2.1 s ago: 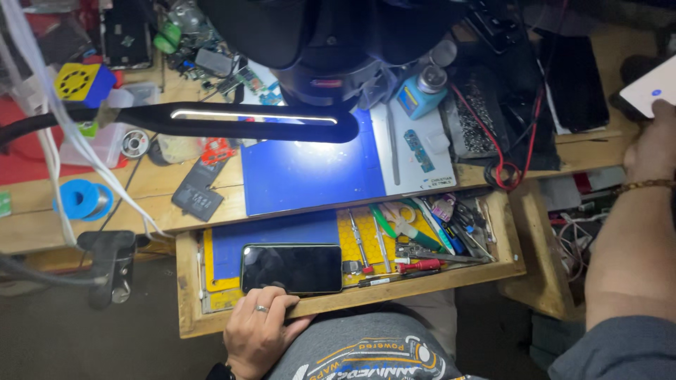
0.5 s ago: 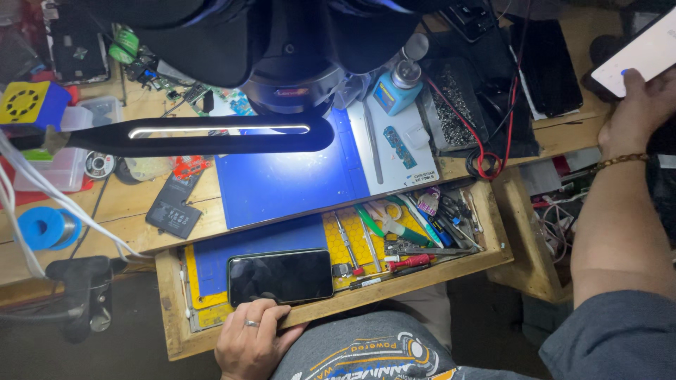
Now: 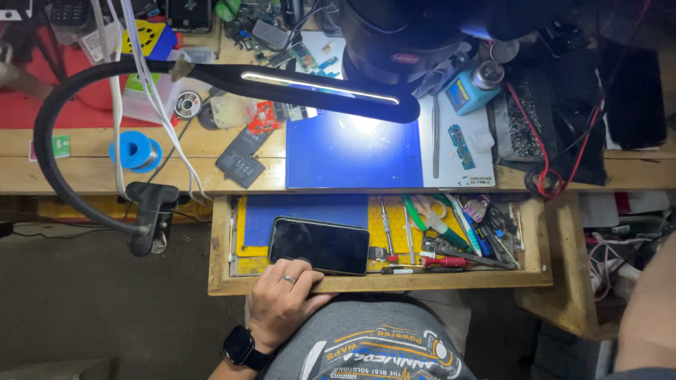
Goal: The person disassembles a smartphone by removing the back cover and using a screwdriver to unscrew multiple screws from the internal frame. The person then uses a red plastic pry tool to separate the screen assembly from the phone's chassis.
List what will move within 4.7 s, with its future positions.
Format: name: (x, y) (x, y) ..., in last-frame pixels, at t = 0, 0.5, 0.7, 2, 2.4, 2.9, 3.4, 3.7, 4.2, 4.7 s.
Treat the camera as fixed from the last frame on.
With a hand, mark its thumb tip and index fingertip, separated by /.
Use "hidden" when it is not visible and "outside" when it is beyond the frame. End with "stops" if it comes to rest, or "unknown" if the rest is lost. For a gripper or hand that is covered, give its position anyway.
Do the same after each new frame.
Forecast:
left hand: (332, 296)/(317, 278) (328, 298)/(319, 279) (330, 298)/(321, 282) (308, 297)/(295, 290) (312, 295)/(291, 291) (297, 278)/(277, 285) (306, 278)/(273, 294) (311, 275)/(274, 286) (306, 277)/(273, 280) (305, 286)/(269, 291)

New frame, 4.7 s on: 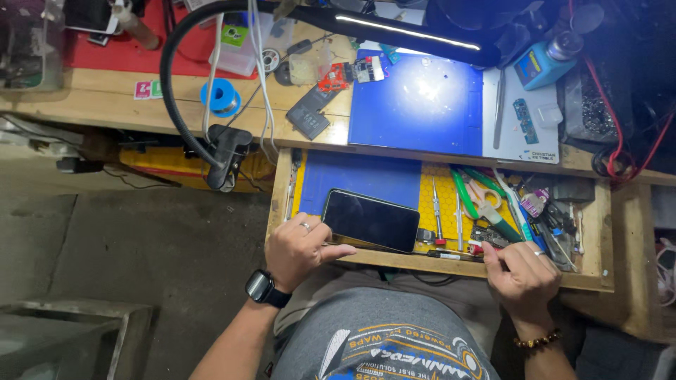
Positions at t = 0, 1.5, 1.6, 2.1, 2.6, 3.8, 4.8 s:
smartphone body: (370, 221) (376, 215) (377, 214) (372, 214) (369, 203) (385, 209) (362, 209)
phone back cover, gold outside and black inside: hidden hidden hidden hidden hidden (389, 207) (367, 206)
dark green phone case: hidden hidden hidden hidden (371, 226) (405, 224) (405, 224)
left hand: (354, 249)/(319, 245) (353, 232)/(344, 187) (355, 233)/(344, 186) (354, 233)/(338, 177) (354, 235)/(333, 170) (375, 223)/(354, 169) (366, 230)/(336, 162)
right hand: (485, 245)/(500, 261) (411, 251)/(417, 211) (406, 254)/(412, 215) (402, 246)/(411, 214) (410, 221)/(411, 203) (394, 250)/(404, 208) (383, 259)/(389, 212)

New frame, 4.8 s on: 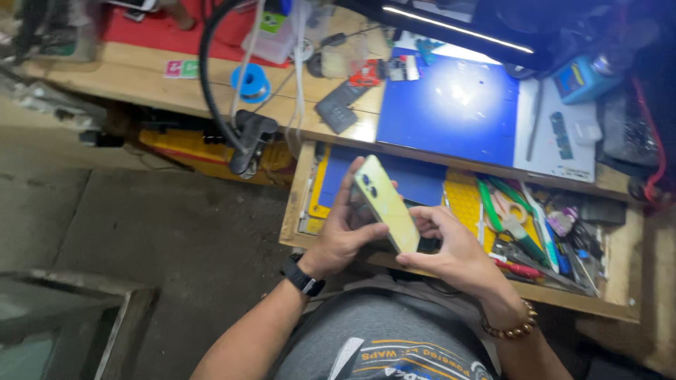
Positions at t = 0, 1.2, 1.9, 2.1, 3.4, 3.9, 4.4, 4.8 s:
smartphone body: (384, 207) (396, 212) (390, 228) (383, 234) (381, 201) stops
phone back cover, gold outside and black inside: (388, 205) (401, 206) (440, 158) (451, 129) (459, 199) (428, 183) stops
left hand: (386, 229)/(361, 158) (386, 229)/(366, 156) (376, 233)/(388, 169) (385, 232)/(387, 170) (367, 198)/(378, 178) (383, 216)/(378, 181) (386, 222)/(379, 179) (385, 221)/(376, 179)
right hand: (399, 261)/(408, 213) (410, 252)/(419, 201) (474, 156)/(482, 142) (485, 128)/(498, 119) (487, 225)/(494, 207) (446, 208)/(458, 181) (447, 227)/(463, 202) (430, 232)/(438, 214)

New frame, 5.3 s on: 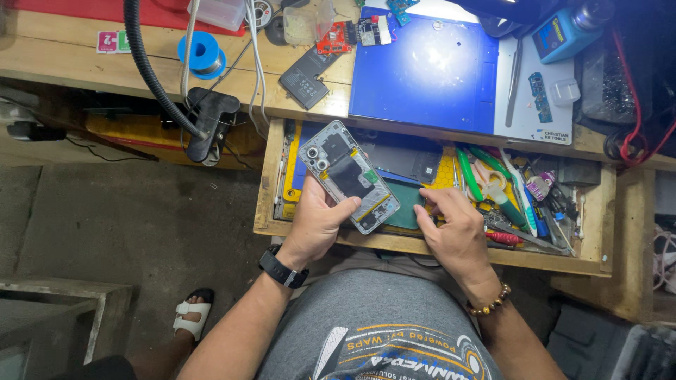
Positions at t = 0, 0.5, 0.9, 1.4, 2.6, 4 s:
smartphone body: (350, 177) (340, 177) (356, 175) (365, 189) (338, 191) (343, 193)
silver screwdriver with red cap: hidden hidden hidden hidden (464, 179) (481, 199)
left hand: (357, 200)/(345, 155) (351, 195)/(335, 152) (364, 197)/(348, 153) (369, 209)/(363, 169) (341, 210)/(337, 167) (318, 167)/(366, 163)
right hand: (417, 209)/(422, 190) (428, 202)/(441, 184) (412, 197)/(455, 162) (403, 205)/(433, 166) (454, 203)/(456, 188) (459, 234)/(466, 221)

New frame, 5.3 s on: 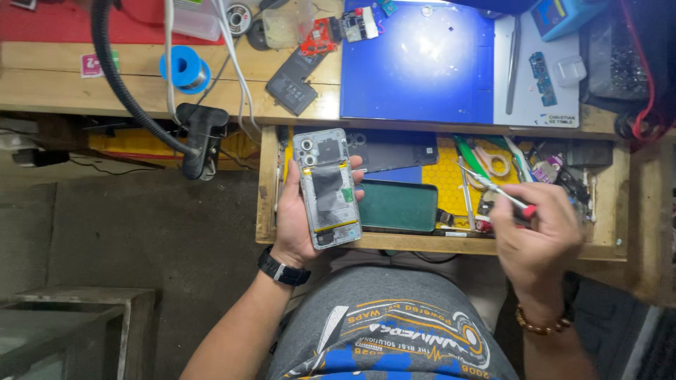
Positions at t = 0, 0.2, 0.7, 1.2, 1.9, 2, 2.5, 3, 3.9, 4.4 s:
smartphone body: (327, 189) (329, 189) (334, 200) (333, 200) (340, 211) (341, 209) (341, 210) (342, 213) (317, 216) (361, 231)
silver screwdriver with red cap: (499, 191) (501, 188) (402, 177) (388, 180) (392, 185) (392, 185) (396, 184) (396, 191) (424, 205) (404, 211)
left hand: (286, 160)/(340, 148) (290, 158)/(344, 150) (301, 166)/(333, 141) (299, 165)/(333, 142) (314, 172)/(339, 145) (315, 171)/(341, 144) (318, 170)/(345, 145) (330, 184)/(345, 150) (314, 192)/(345, 178) (356, 197)/(387, 194)
right hand: (503, 197)/(509, 192) (516, 188)/(518, 186) (402, 182)/(420, 168) (384, 186)/(398, 174) (389, 192)/(394, 174) (391, 193)/(394, 170) (395, 194)/(395, 170) (394, 202)/(392, 179) (426, 212)/(429, 199) (417, 226)/(418, 216)

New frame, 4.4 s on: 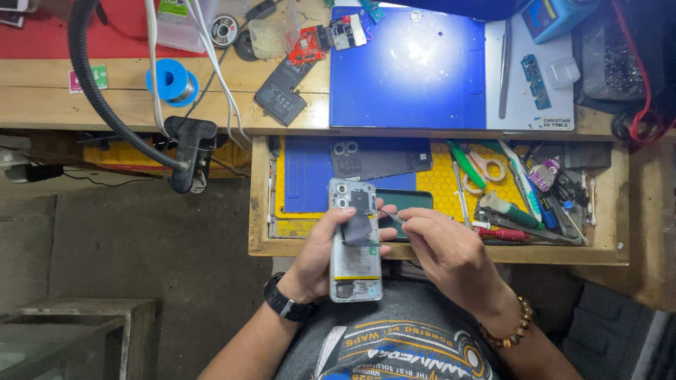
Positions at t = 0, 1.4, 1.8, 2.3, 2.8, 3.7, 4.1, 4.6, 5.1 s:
silver screwdriver with red cap: (396, 218) (414, 203) (415, 203) (413, 204) (415, 203) (410, 202) (405, 200) (405, 195) (416, 203)
left hand: (348, 207)/(379, 202) (329, 195)/(379, 196) (328, 194)/(380, 197) (331, 191)/(385, 205) (328, 192)/(378, 198) (335, 195)/(388, 209) stops
right hand: (409, 234)/(410, 223) (415, 213)/(420, 198) (415, 215)/(420, 195) (419, 215)/(420, 196) (427, 216)/(424, 203) (413, 210)/(416, 198) (414, 210)/(414, 195) stops

